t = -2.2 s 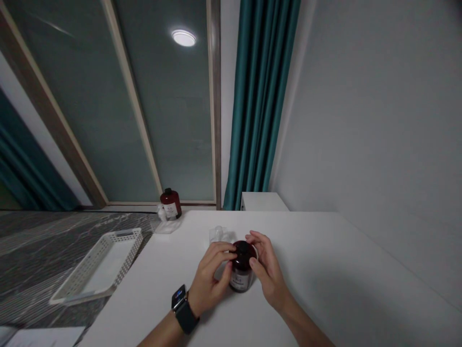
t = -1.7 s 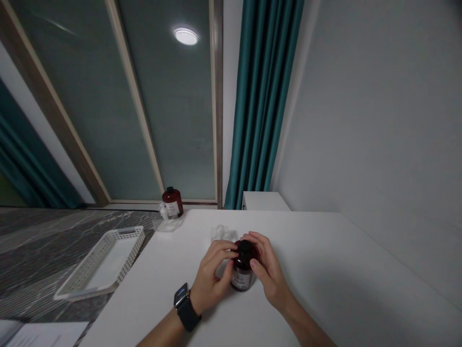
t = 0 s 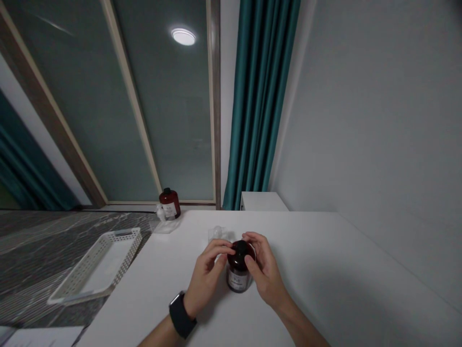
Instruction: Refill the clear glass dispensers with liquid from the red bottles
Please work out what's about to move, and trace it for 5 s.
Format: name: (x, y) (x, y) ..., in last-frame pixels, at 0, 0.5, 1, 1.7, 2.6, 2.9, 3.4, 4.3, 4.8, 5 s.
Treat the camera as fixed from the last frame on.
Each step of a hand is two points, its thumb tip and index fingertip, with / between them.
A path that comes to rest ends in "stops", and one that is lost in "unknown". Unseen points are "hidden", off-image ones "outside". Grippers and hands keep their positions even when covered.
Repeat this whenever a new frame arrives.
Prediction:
red bottle with white label: (240, 267) (239, 268) (239, 267) (240, 267) (239, 266) (239, 267) (239, 267) (254, 240) stops
black bottle cap: (242, 247) (242, 247) (245, 243) (272, 234) stops
clear glass dispenser: (220, 238) (220, 238) (220, 238) (220, 238) (220, 238) (220, 238) (220, 238) (219, 246) (223, 254) (224, 262)
white dispenser pump: (217, 231) (217, 231) (217, 231) (217, 231) (217, 231) (217, 231) (217, 231) (218, 234) (223, 242) (223, 249)
left hand: (228, 252)/(236, 255) (228, 252)/(236, 255) (228, 253)/(236, 255) (226, 253)/(234, 256) (227, 253)/(234, 256) (224, 251)/(232, 255) (208, 238)/(207, 229) (215, 244)/(215, 233) (220, 255)/(221, 242) (218, 266)/(222, 240)
right hand: (247, 254)/(245, 237) (244, 255)/(240, 241) (245, 249)/(247, 241) (269, 235)/(267, 233) (271, 232)/(266, 223) (270, 229)/(268, 220) (248, 275)/(238, 239) (252, 240)/(258, 219) (254, 237)/(260, 217) (269, 230)/(270, 218)

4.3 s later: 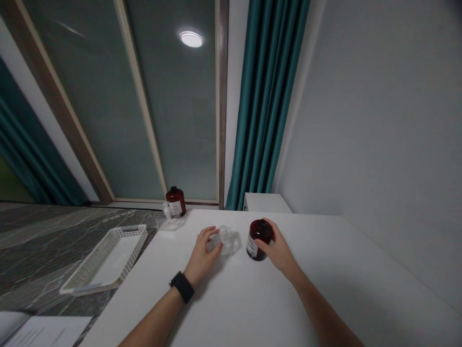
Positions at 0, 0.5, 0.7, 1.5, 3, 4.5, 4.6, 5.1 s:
clear glass dispenser: (225, 244) (229, 252) (230, 260) (227, 267) stops
white dispenser pump: (224, 232) (229, 240) (229, 248) (232, 257) stops
left hand: (220, 242)/(220, 232) (225, 254)/(227, 241) (223, 264)/(227, 239) (231, 280)/(229, 258) (232, 281)/(230, 258) stops
right hand: (257, 240)/(262, 220) (259, 237)/(265, 218) (275, 231)/(275, 219) (234, 262)/(238, 236) (235, 263)/(242, 233) (239, 267)/(241, 233) stops

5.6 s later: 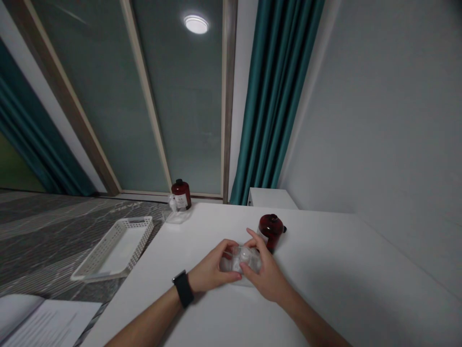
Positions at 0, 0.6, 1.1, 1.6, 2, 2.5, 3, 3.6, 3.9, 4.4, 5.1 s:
white dispenser pump: (245, 254) (246, 252) (249, 249) (266, 240) (265, 241) (299, 223) (305, 228) (297, 231) stops
right hand: (245, 263)/(247, 231) (247, 261)/(248, 231) (248, 255)/(250, 232) (265, 243)/(265, 231) (262, 245)/(263, 232) (303, 222)/(304, 214) (300, 225)/(303, 224) (292, 233)/(295, 221) (293, 234)/(296, 220) (294, 234)/(297, 220) (279, 232)/(278, 216)

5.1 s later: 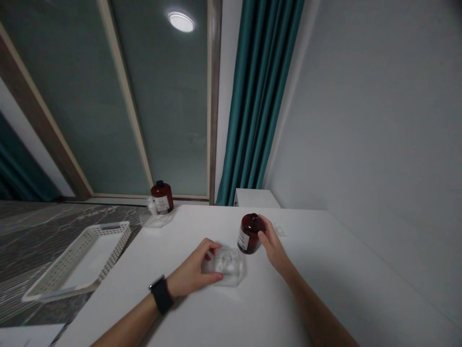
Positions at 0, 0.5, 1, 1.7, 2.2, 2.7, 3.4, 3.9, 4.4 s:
red bottle with white label: (250, 234) (251, 237) (252, 239) (252, 240) (251, 244) (248, 252) (238, 252) (239, 255) (246, 264)
clear glass dispenser: (224, 266) (224, 266) (224, 266) (224, 266) (222, 265) (215, 261) (205, 257) (208, 260) (213, 264)
left hand: (220, 276)/(222, 252) (220, 275)/(222, 251) (220, 275)/(222, 252) (221, 275)/(223, 250) (217, 277)/(219, 250) (212, 275)/(211, 247) (203, 268)/(202, 246) (206, 274)/(206, 248) (212, 280)/(215, 245)
right hand: (259, 230)/(259, 216) (252, 237)/(259, 221) (246, 246)/(256, 218) (245, 247)/(256, 217) (244, 250)/(252, 219) (242, 263)/(245, 224) (236, 265)/(237, 231) (240, 269)/(235, 232) (250, 281)/(237, 240)

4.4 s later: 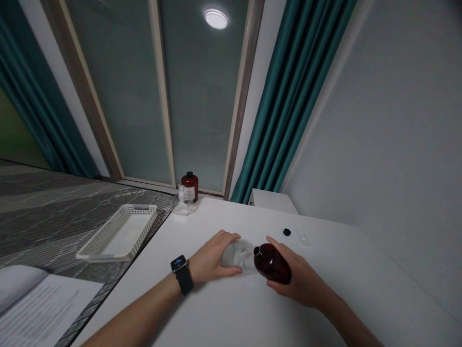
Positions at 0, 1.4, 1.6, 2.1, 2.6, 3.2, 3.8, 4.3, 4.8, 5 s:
clear glass dispenser: (240, 257) (245, 264) stops
left hand: (239, 272)/(243, 240) (243, 281)/(246, 246) (244, 282)/(246, 247) (246, 284)/(247, 247) stops
right hand: (275, 282)/(265, 239) (283, 287)/(264, 238) stops

